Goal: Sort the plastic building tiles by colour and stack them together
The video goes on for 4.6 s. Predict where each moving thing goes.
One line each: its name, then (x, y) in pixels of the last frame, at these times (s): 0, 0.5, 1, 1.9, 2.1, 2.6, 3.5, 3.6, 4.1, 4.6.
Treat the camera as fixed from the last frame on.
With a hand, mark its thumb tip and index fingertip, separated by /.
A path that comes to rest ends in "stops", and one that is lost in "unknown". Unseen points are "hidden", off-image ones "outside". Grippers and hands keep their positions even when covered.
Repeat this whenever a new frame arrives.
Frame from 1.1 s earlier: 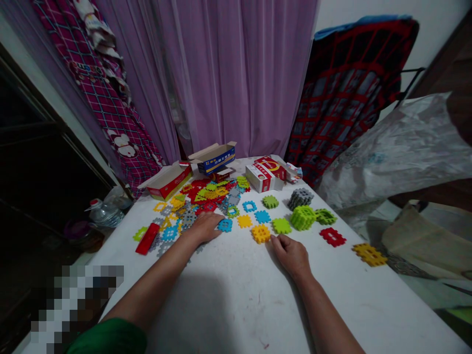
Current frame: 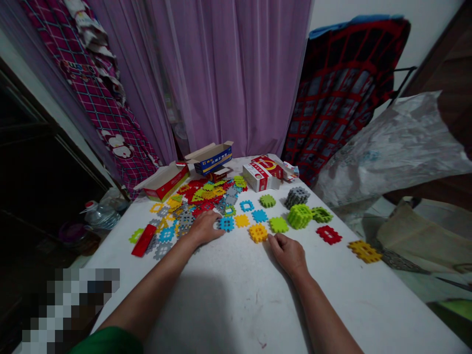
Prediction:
blue lattice tile: (226, 224) (245, 204) stops
left hand: (222, 231)/(222, 219) (245, 210)/(240, 201) (245, 211)/(240, 202) (219, 222)/(221, 221) (226, 236)/(223, 230) (221, 223)/(220, 225) (202, 243)/(195, 227) (204, 238)/(199, 224) (186, 223)/(192, 220) (196, 228)/(202, 225)
right hand: (269, 236)/(273, 250) (269, 235)/(273, 250) (269, 235)/(272, 249) (269, 236)/(272, 249) (270, 236)/(273, 249) (271, 239)/(277, 254) (271, 242)/(279, 256) (270, 243)/(278, 256) (273, 243)/(280, 256) (278, 242)/(283, 253)

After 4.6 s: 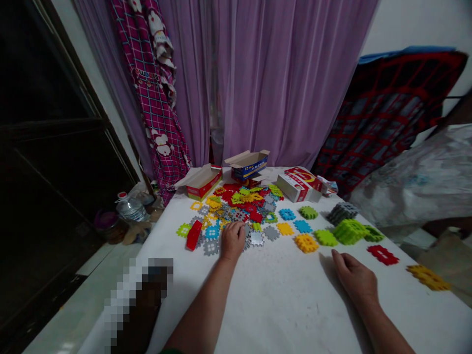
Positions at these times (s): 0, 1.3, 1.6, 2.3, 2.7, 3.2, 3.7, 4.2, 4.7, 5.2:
yellow frame tile: hidden hidden hidden hidden hidden (283, 224) (274, 231) (278, 233) (277, 234) (306, 236)
left hand: (242, 228)/(247, 226) (244, 230)/(248, 231) (242, 228)/(247, 229) (256, 199)/(256, 196) (259, 194)/(259, 197) (278, 219)/(273, 226) (271, 223)/(272, 224) (276, 234)/(271, 227) (274, 243)/(268, 231) (304, 249)/(296, 234)
right hand: (331, 253)/(335, 266) (349, 251)/(351, 269) (346, 242)/(346, 260) (343, 239)/(342, 258) (342, 238)/(343, 257) (342, 239)/(344, 256) (341, 237)/(343, 256) (341, 237)/(342, 256) (343, 237)/(344, 256) (346, 237)/(346, 255)

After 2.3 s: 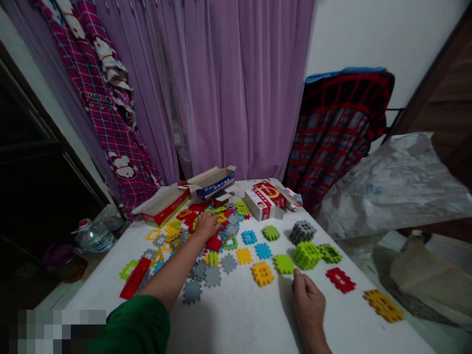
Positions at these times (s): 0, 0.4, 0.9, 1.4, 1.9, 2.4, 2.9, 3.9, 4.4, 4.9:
yellow frame tile: hidden hidden (238, 254) (231, 263) (233, 266) (233, 266) (260, 268) stops
left hand: (219, 223)/(220, 219) (219, 219)/(220, 221) (233, 249)/(231, 256) (229, 253)/(232, 252) (232, 266)/(229, 257) (230, 277)/(227, 262) (260, 283)/(253, 265) (262, 284)/(256, 264) (222, 253)/(222, 248) (209, 228)/(209, 222)

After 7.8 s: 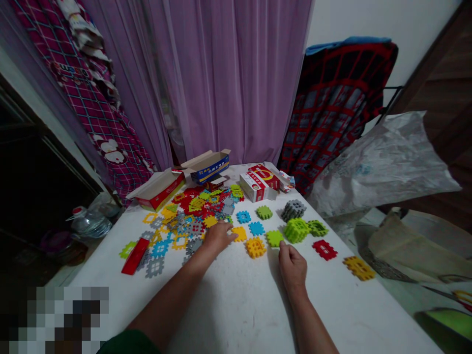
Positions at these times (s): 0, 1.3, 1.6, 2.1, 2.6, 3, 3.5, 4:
yellow frame tile: (181, 241) (180, 243) (180, 247) (216, 254) (216, 253) (223, 248) (254, 242) (256, 244)
left hand: (234, 235)/(233, 230) (176, 252)/(181, 249) (176, 247)/(181, 247) (216, 240)/(220, 237) (216, 265)/(211, 249) (223, 261)/(218, 245) (254, 255)/(249, 238) (252, 257)/(245, 238)

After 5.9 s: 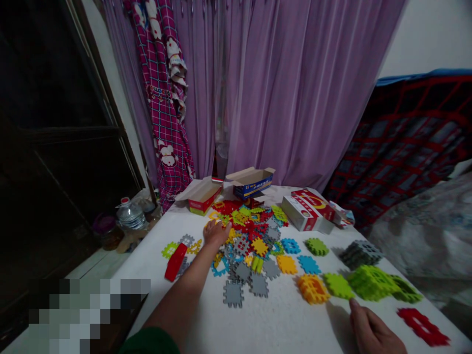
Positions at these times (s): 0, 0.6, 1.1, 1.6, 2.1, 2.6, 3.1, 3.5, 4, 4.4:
red triangular tile prism: (176, 262) (176, 262) (211, 232) (221, 238) (224, 234) (200, 233) stops
lime green frame tile: (170, 250) (170, 250) (170, 250) (201, 262) (197, 262) (193, 261) (200, 259) (200, 262) (198, 277) (198, 277)
left hand: (229, 223)/(221, 224) (213, 256)/(209, 240) (204, 235)/(205, 223) (206, 257)/(196, 247) (217, 237)/(214, 236) (203, 258)/(194, 245) (202, 254)/(199, 239) (207, 255)/(207, 240) (208, 236)/(204, 223) (216, 257)/(219, 251)

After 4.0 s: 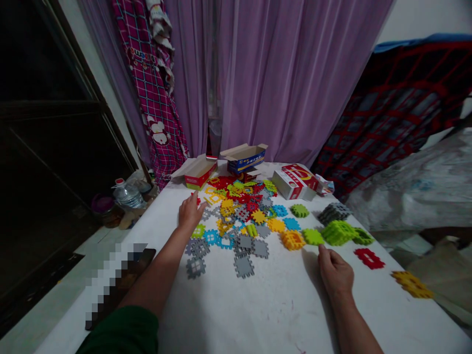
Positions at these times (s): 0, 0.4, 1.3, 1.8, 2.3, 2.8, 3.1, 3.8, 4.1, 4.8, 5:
lime green frame tile: (198, 231) (198, 231) (198, 231) (198, 231) (198, 231) (198, 231) (198, 231) (199, 221) stops
grey lattice tile: (195, 266) (195, 266) (195, 266) (195, 266) (195, 266) (195, 266) (195, 266) (206, 242) (210, 233) stops
left hand: (205, 205)/(201, 195) (213, 222)/(215, 218) (223, 233)/(223, 227) (217, 225)/(217, 220) (233, 249)/(233, 236) (227, 237)/(228, 236) (208, 208)/(208, 208) (224, 236)/(216, 220) (243, 264)/(235, 232) (254, 249)/(254, 229) (257, 245)/(258, 234)

